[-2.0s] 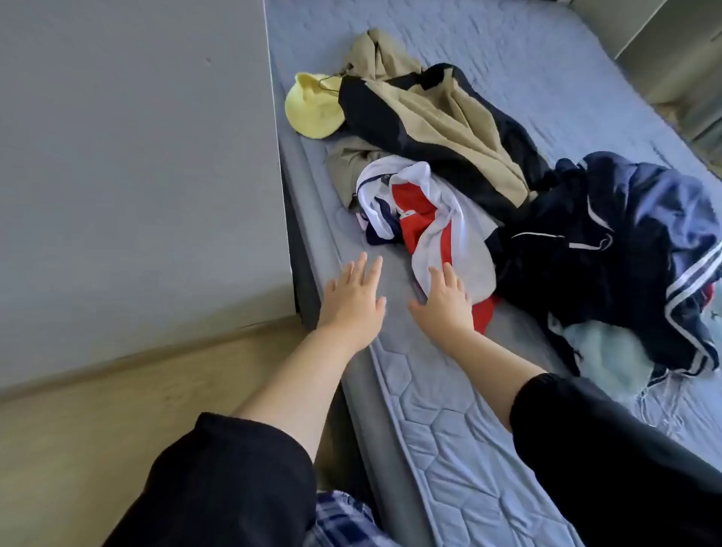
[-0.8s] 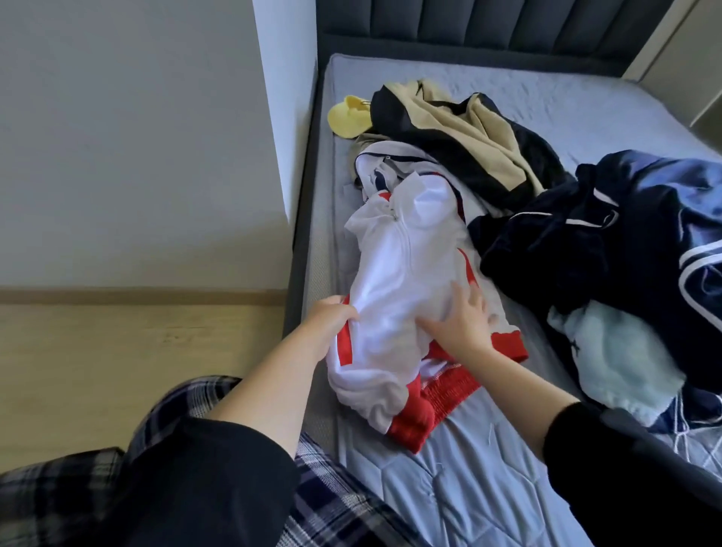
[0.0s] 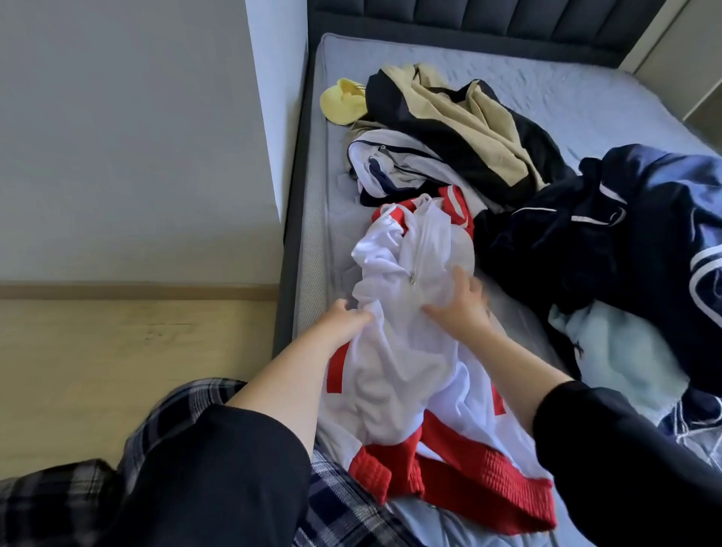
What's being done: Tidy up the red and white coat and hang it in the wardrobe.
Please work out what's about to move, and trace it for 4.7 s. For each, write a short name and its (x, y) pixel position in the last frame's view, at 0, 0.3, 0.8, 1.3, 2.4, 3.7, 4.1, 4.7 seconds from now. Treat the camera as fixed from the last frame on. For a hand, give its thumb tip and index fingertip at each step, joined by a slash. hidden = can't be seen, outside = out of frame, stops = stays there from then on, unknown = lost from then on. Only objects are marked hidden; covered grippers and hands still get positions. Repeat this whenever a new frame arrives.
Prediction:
red and white zip jacket: (417, 361) (415, 376) (422, 378) (416, 379) (382, 362) (356, 358) (353, 355) (380, 371)
left hand: (373, 308)/(359, 304) (362, 287)/(364, 291) (376, 327)/(385, 326) (371, 282)/(362, 280) (278, 277)/(286, 291) (170, 302)/(178, 297) (219, 264)/(249, 269) (294, 271)/(287, 264)
right hand: (424, 303)/(449, 270) (424, 361)/(421, 360) (438, 294)/(430, 257) (421, 346)/(418, 333) (318, 295)/(324, 298) (262, 241)/(254, 248) (250, 235)/(239, 222) (363, 256)/(360, 240)

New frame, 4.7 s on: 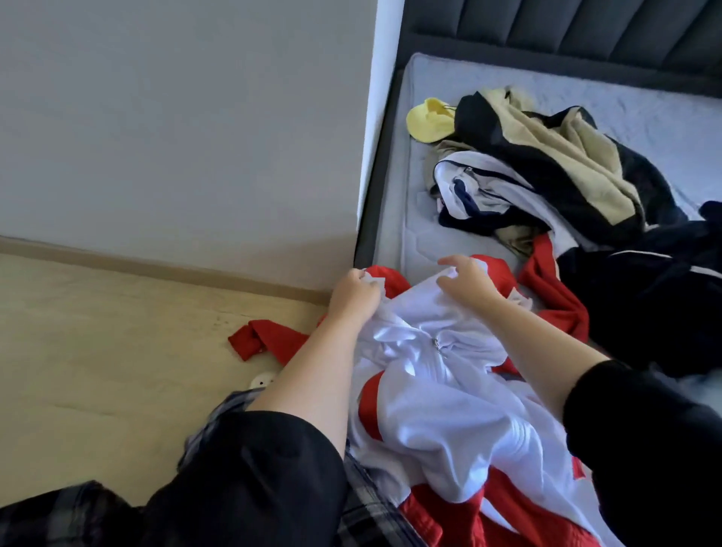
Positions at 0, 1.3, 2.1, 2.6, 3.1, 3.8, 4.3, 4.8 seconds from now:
red and white zip jacket: (446, 400) (448, 392) (447, 382) (450, 383) (443, 380) (455, 361) (461, 364) (466, 366)
left hand: (372, 284)/(364, 275) (380, 288)/(379, 264) (377, 272)/(385, 254) (382, 255)/(393, 248) (373, 253)/(382, 251) (458, 323)/(457, 294) (447, 328)/(449, 298) (453, 336)/(451, 305)
right hand: (443, 278)/(440, 261) (486, 275)/(480, 268) (467, 254)/(469, 258) (479, 266)/(472, 259) (508, 258)/(494, 263) (549, 284)/(559, 284) (591, 272)/(581, 265) (661, 284)/outside

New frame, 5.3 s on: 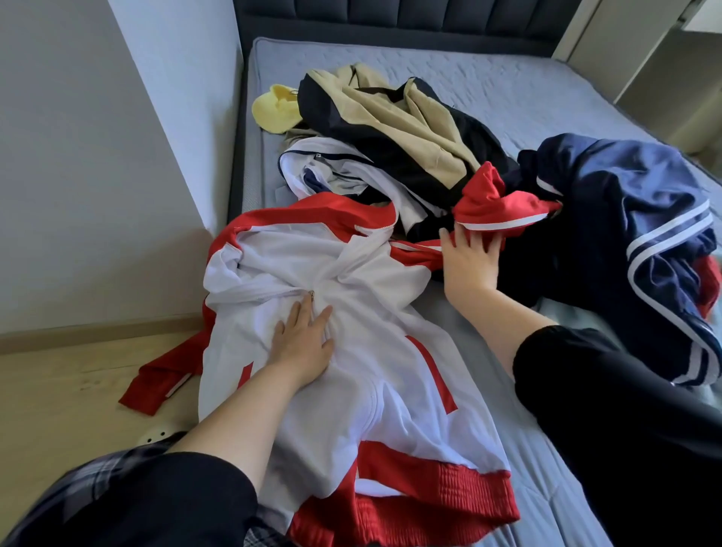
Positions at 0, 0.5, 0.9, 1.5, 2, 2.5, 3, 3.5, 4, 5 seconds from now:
red and white zip jacket: (344, 361) (352, 364) (348, 363) (324, 370) (329, 367) (336, 366) (352, 367) (345, 361) (331, 392) (334, 390)
left hand: (329, 333)/(326, 300) (333, 333)/(330, 295) (334, 341)/(331, 304) (278, 366)/(274, 329) (283, 369)/(279, 335) (369, 457)/(346, 465) (329, 500)/(356, 438) (265, 521)/(285, 486) (323, 538)/outside (414, 510)/(416, 477)
right hand: (454, 267)/(448, 224) (411, 299)/(425, 304) (485, 256)/(490, 212) (309, 353)/(330, 311) (311, 343)/(328, 304) (375, 457)/(380, 449) (470, 432)/(464, 433) (371, 504)/(347, 470) outside/(355, 510) (482, 510)/(466, 491)

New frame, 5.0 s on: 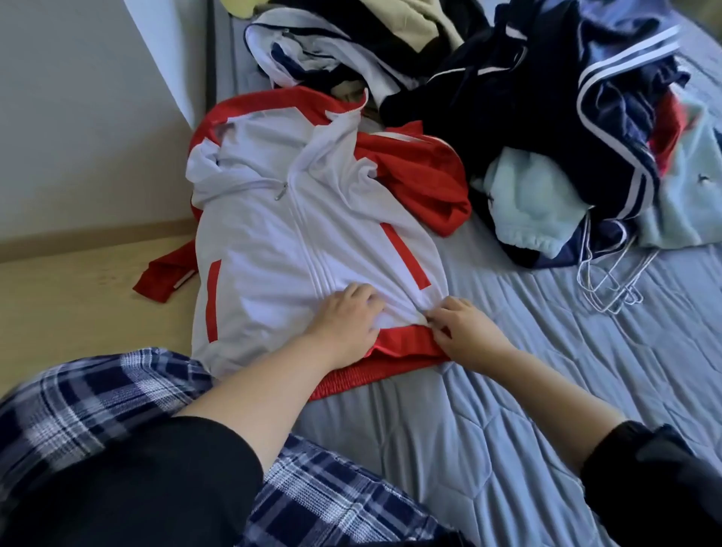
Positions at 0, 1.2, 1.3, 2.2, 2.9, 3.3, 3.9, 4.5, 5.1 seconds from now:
red and white zip jacket: (310, 248) (309, 246) (309, 246) (309, 246) (309, 246) (309, 246) (309, 246) (300, 228) (303, 246)
white wire hanger: (609, 276) (560, 274) (538, 279) (458, 310) (387, 162) (380, 121) (316, 163) (314, 151) (281, 122)
white wire hanger: (613, 282) (591, 284) (575, 292) (411, 299) stops
left hand: (376, 324)/(380, 305) (383, 297)/(397, 277) (371, 280)/(385, 268) (366, 266)/(380, 272) (296, 247)/(304, 246) (289, 221)/(302, 220) (217, 197)/(227, 192) (203, 157)/(210, 155) (151, 174)/(167, 175)
right hand: (434, 325)/(423, 316) (444, 255)/(435, 260) (426, 259)/(408, 256) (434, 273)/(416, 272) (364, 208)/(354, 180) (338, 117)/(323, 110) (293, 199)/(287, 210) (289, 178)/(287, 194) (323, 95)/(311, 100)

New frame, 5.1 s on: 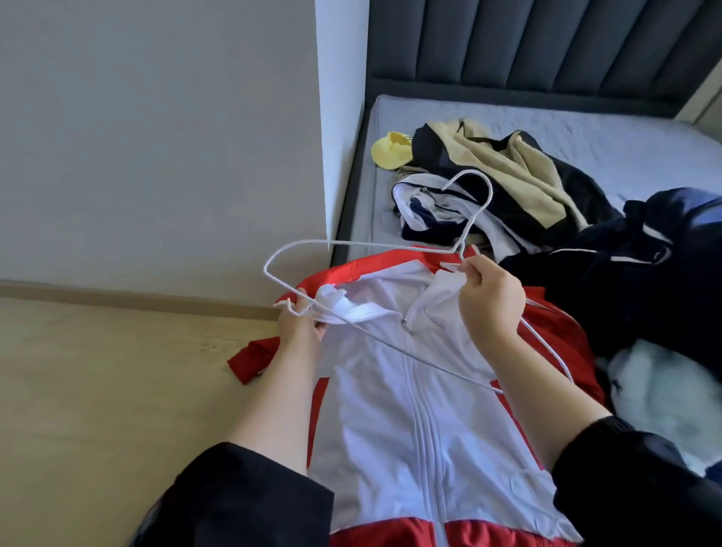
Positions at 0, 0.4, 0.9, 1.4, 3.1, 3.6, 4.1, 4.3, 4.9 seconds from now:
red and white zip jacket: (417, 395) (418, 407) (403, 391) (396, 381) (420, 408) (419, 409) (405, 408) (384, 379) hidden
white wire hanger: (434, 288) (466, 299) (387, 286) (369, 274) (358, 322) (361, 316) (335, 290) (316, 237) outside
left hand: (300, 293)/(308, 291) (292, 288)/(301, 297) (362, 305)/(383, 304) (330, 283)/(315, 252) (335, 311)/(348, 307) (341, 310)/(354, 315) (309, 292)/(317, 286) (280, 233)/(285, 233) outside
right hand: (473, 268)/(459, 268) (498, 274)/(482, 270) (403, 263)/(391, 268) (387, 246)/(377, 251) (495, 255)/(484, 248) (470, 221)/(457, 216) (418, 253)/(420, 210) (387, 203)/(372, 185) outside

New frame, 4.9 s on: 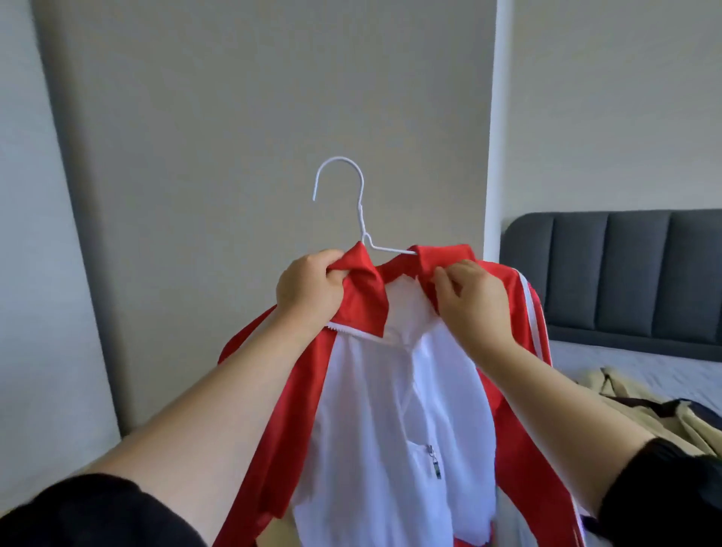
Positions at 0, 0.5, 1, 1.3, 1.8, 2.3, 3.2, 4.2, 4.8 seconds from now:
red and white zip jacket: (400, 417) (344, 435) (380, 463) (391, 469) (419, 479) (380, 487) (272, 500) outside outside
white wire hanger: (370, 276) (334, 295) (348, 305) (367, 306) (391, 311) (358, 309) (277, 331) outside (699, 403)
left hand: (339, 265)/(348, 257) (302, 281)/(316, 278) (324, 290)/(325, 298) (345, 293)/(357, 290) (341, 311)/(331, 324) (293, 325)/(296, 335) (213, 335)/(205, 343) outside (600, 386)/(590, 388)
right hand: (441, 269)/(440, 296) (439, 307)/(423, 307) (414, 296)/(399, 307) (421, 290)/(402, 299) (434, 289)/(428, 289) (443, 297)/(440, 302) (352, 328)/(350, 327) outside outside

